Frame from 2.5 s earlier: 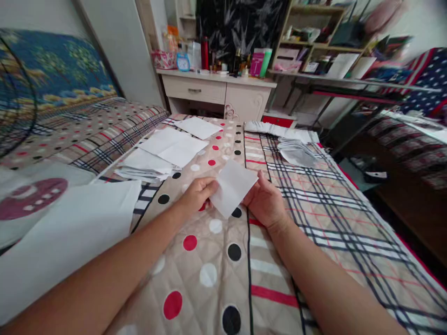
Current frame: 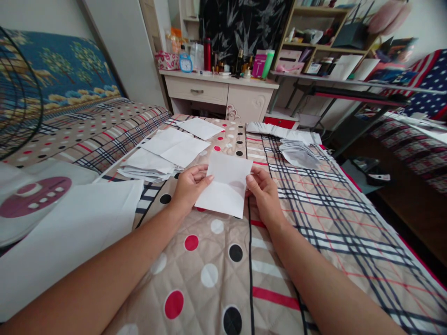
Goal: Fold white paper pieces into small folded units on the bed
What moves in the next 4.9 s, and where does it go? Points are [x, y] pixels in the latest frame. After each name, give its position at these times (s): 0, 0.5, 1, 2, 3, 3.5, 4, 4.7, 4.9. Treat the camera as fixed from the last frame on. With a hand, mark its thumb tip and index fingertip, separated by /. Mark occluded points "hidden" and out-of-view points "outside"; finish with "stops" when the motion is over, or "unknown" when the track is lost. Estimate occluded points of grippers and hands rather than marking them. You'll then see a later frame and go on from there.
small white paper sheet: [226, 184] [232, 182] [236, 183] [234, 186] [229, 186] [228, 185] [222, 185] stops
left hand: [217, 177]/[212, 168] [220, 181]/[214, 165] [217, 177]/[215, 170] [215, 202]/[234, 207] [203, 192]/[215, 201] [225, 202]/[228, 198] [221, 212]/[228, 205] stops
right hand: [245, 177]/[245, 170] [246, 179]/[250, 178] [247, 178]/[250, 182] [256, 180]/[255, 176] [254, 190]/[238, 191] [239, 204]/[234, 202] [239, 193]/[237, 196] [239, 189]/[242, 190] [238, 189]/[241, 190]

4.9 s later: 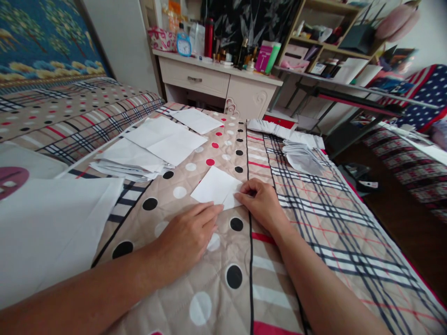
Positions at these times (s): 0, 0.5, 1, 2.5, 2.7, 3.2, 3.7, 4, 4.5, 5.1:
left hand: [216, 223]/[227, 214] [214, 223]/[222, 215] [214, 222]/[223, 214] [213, 222]/[220, 220] [213, 220]/[223, 210] [214, 222]/[224, 212] [214, 223]/[224, 215] [219, 225]/[225, 209] stops
right hand: [237, 193]/[241, 195] [243, 208]/[247, 209] [239, 196]/[240, 197] [237, 193]/[230, 190] [237, 193]/[230, 190] [237, 193]/[230, 190] [237, 193]/[230, 190] [237, 192]/[230, 190] [237, 195]/[238, 189] [248, 197]/[252, 196]

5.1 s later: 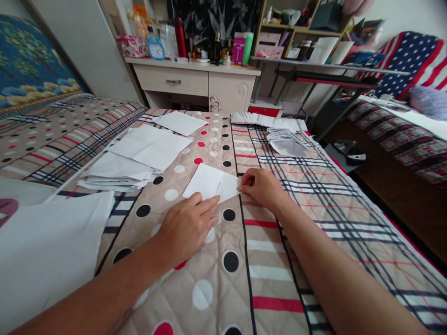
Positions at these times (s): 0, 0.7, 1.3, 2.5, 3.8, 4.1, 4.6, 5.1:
small white paper sheet: [212, 184] [213, 185] [232, 200] [265, 259] [245, 244] [245, 245] [243, 247] [243, 248]
left hand: [215, 216]/[220, 205] [208, 211]/[220, 205] [226, 214]/[216, 215] unknown
right hand: [239, 189]/[242, 187] [239, 177]/[239, 173] [249, 221]/[256, 209] [295, 295]/[291, 260] [265, 251]/[257, 252] [255, 255]/[249, 234] [255, 255]/[242, 232] [256, 254]/[238, 231]

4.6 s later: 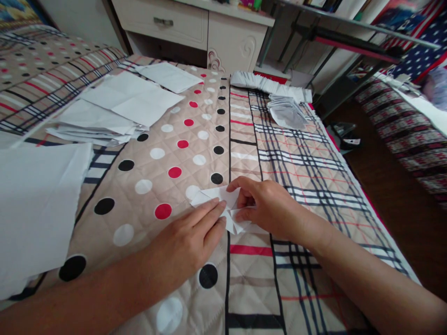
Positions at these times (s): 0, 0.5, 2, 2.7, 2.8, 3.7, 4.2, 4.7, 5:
small white paper sheet: [228, 205] [227, 206] [242, 207] [238, 230] [236, 232] [230, 228] [228, 228] stops
left hand: [216, 233]/[226, 220] [211, 229]/[225, 220] [213, 231]/[233, 231] [220, 230]/[230, 223] [223, 232]/[228, 224] [221, 248]/[225, 227] [221, 249]/[228, 226] [222, 249]/[225, 229] [222, 249]/[224, 229]
right hand: [238, 212]/[228, 193] [239, 211]/[225, 192] [268, 203]/[258, 201] [276, 245]/[261, 250] [274, 251]/[259, 260] [245, 229]/[246, 225] [243, 221]/[248, 225] [237, 219]/[240, 226] [236, 219]/[237, 225]

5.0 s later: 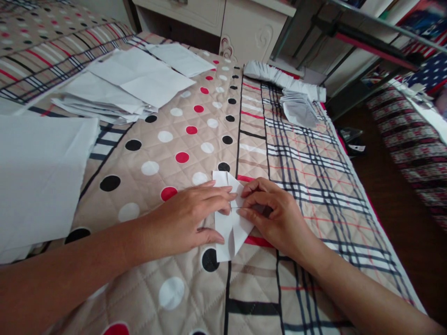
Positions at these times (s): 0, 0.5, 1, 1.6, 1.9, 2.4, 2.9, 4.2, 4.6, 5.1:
small white paper sheet: [230, 217] [231, 217] [230, 217] [235, 217] [237, 214] [237, 214] [234, 214] [239, 215] [250, 195] [252, 196]
left hand: [225, 236]/[229, 217] [225, 237]/[229, 218] [225, 235]/[234, 212] [223, 233]/[237, 217] [223, 231]/[235, 217] [224, 231]/[236, 217] [225, 234]/[236, 216] [227, 230]/[235, 218] [244, 213]/[230, 207] [242, 211]/[233, 208]
right hand: [241, 209]/[242, 215] [242, 209]/[243, 214] [242, 209]/[245, 215] [246, 211]/[245, 210] [258, 204]/[261, 209] [257, 208]/[262, 209] [249, 229]/[238, 225] [241, 188]/[240, 187] [255, 189]/[262, 195] [263, 200]/[273, 210]

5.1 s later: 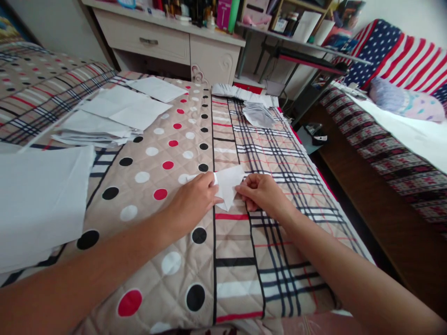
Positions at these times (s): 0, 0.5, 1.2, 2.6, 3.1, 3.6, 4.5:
small white paper sheet: [227, 185] [226, 184] [219, 184] [218, 182] [219, 183] [214, 173] [208, 175]
left hand: [221, 198]/[215, 198] [216, 197]/[220, 196] [214, 207]/[222, 199] [225, 214]/[230, 191] [223, 207]/[230, 196] [208, 195]/[218, 186] [199, 171]/[200, 163]
right hand: [235, 186]/[244, 192] [234, 211]/[222, 207] [232, 217]/[224, 211] [238, 209]/[225, 198] [237, 188]/[233, 173] [221, 167]/[217, 161] [216, 165]/[222, 153]

